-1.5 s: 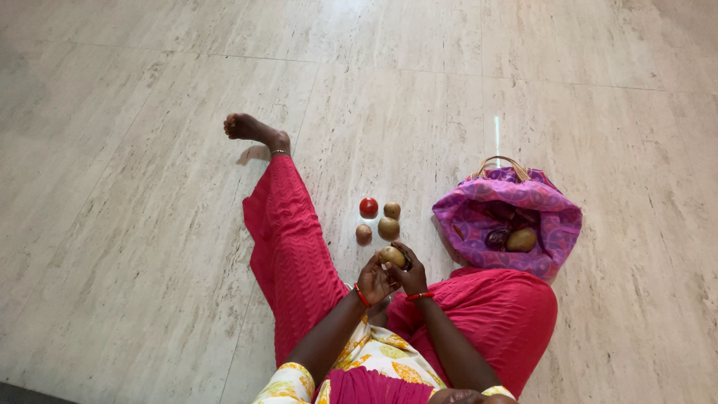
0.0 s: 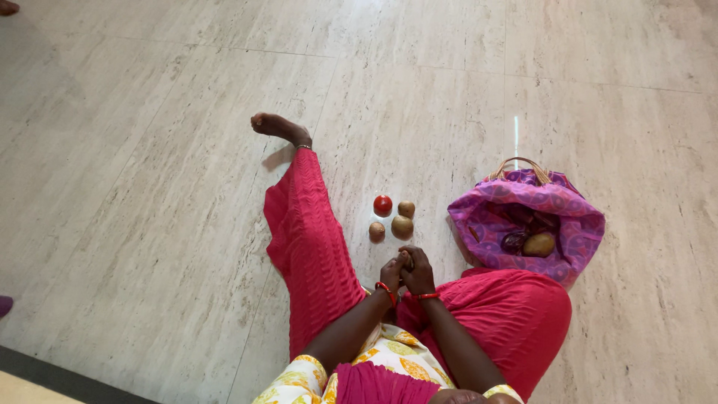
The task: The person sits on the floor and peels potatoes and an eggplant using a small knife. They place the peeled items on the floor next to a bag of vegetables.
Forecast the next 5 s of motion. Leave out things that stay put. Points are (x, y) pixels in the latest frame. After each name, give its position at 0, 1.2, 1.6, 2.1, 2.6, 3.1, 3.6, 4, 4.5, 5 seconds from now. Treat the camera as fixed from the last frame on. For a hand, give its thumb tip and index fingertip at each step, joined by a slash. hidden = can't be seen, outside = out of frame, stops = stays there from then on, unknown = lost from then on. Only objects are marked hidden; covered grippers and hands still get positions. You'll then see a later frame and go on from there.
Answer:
oval brown potato: (405, 259) (401, 263) (402, 261) (413, 268) (418, 270) (410, 266) (407, 259) stops
left hand: (405, 248)/(408, 258) (389, 250)/(407, 253) (392, 246)/(412, 254) (415, 258)/(417, 255) (420, 263)/(425, 267) (411, 256)/(409, 257) (406, 251)/(410, 267) (393, 243)/(410, 259) (390, 243)/(408, 251) (400, 256)/(407, 243)
right hand: (400, 263)/(403, 249) (394, 268)/(400, 251) (405, 260)/(407, 246) (426, 244)/(415, 242) (435, 242)/(423, 244) (424, 244)/(414, 242) (409, 254)/(404, 249) (412, 250)/(404, 242) (408, 248)/(405, 241) (419, 247)/(408, 243)

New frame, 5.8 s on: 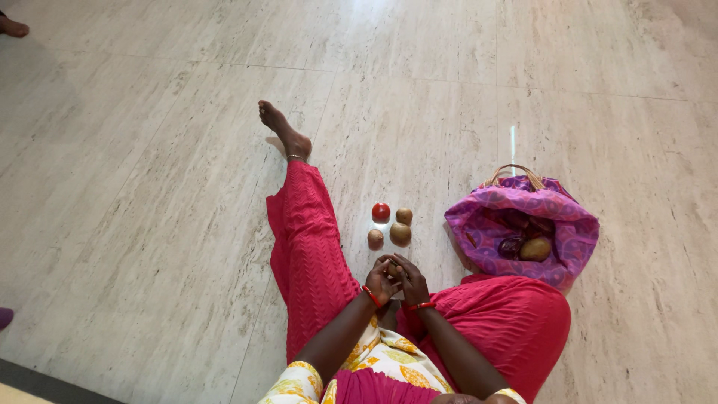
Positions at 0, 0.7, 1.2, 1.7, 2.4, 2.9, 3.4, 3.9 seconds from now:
right hand: (398, 267)/(393, 256) (408, 256)/(401, 252) (395, 268)/(397, 249) (394, 273)/(395, 251) (395, 279)/(396, 253) (394, 277)/(401, 250) stops

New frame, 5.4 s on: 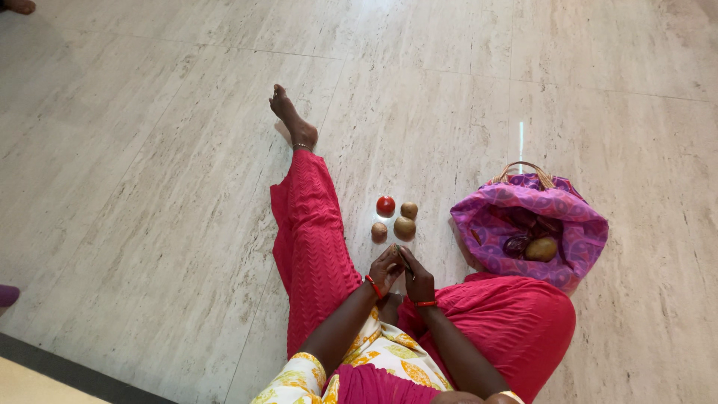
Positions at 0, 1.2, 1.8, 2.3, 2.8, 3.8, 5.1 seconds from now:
left hand: (398, 249)/(400, 239) (393, 252)/(398, 248) (393, 249)/(396, 245) (394, 249)/(397, 245) (390, 248)/(398, 249) (390, 248)/(395, 250) (391, 256)/(391, 251)

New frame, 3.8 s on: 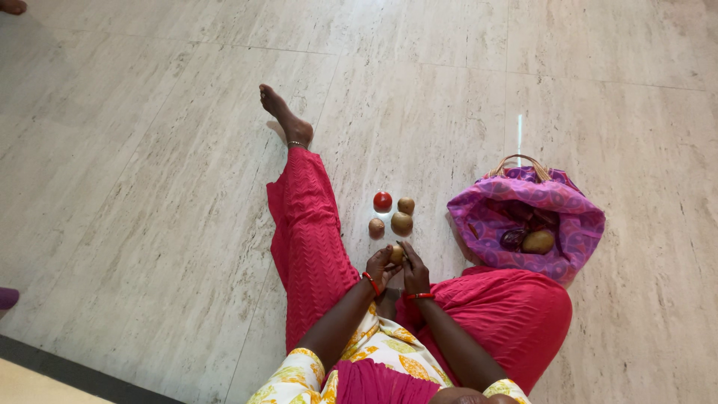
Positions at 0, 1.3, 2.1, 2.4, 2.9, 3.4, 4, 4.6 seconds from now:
oval brown potato: (396, 255) (395, 254) (396, 261) (395, 257) (388, 253) (390, 253) (390, 255) (386, 242)
left hand: (389, 243)/(395, 245) (390, 251)/(391, 246) (391, 255)/(391, 243) (387, 247)/(393, 245) (389, 248)/(389, 244) (380, 244)/(389, 244) (391, 249)/(390, 247) (378, 234)/(385, 228)

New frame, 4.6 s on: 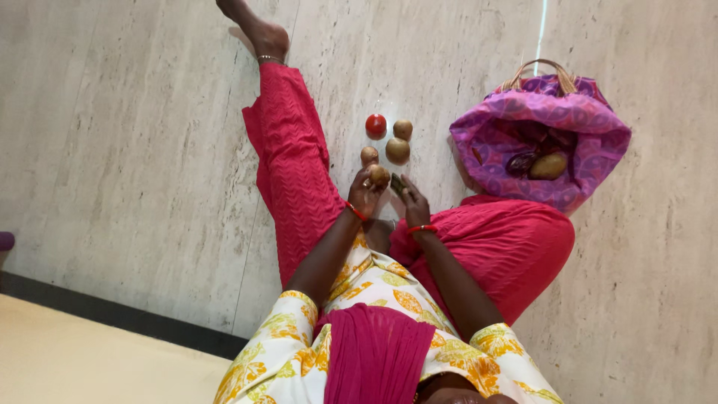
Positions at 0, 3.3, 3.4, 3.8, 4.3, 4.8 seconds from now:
oval brown potato: (378, 176) (427, 182) stops
right hand: (404, 189)/(402, 175) (405, 274)/(407, 268) (409, 274)/(410, 267) (429, 259)/(430, 257) (424, 247)/(425, 243) (535, 171)/(548, 159)

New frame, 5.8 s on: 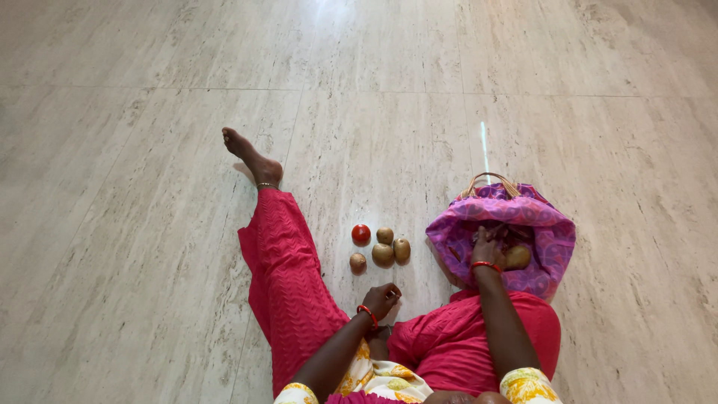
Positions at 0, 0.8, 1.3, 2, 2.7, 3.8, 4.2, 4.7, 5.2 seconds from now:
small purple eggplant with stem: hidden (378, 290) (377, 294) (368, 285) (398, 292) (382, 284) (380, 284) (391, 285) (383, 270)
left hand: (398, 295)/(399, 294) (375, 272)/(386, 276) (374, 272)/(393, 283) (369, 264)/(383, 261) (401, 293)/(400, 282) (378, 271)/(380, 263) (373, 279)/(377, 265) (388, 294)/(389, 294) (383, 276)/(385, 290)
right hand: (479, 233)/(488, 227) (408, 268)/(408, 268) (400, 276)/(405, 259) (374, 289)/(369, 271) (416, 263)/(403, 257) (374, 286)/(379, 263) (388, 269)/(387, 271) (400, 263)/(401, 258) (380, 284)/(376, 269)

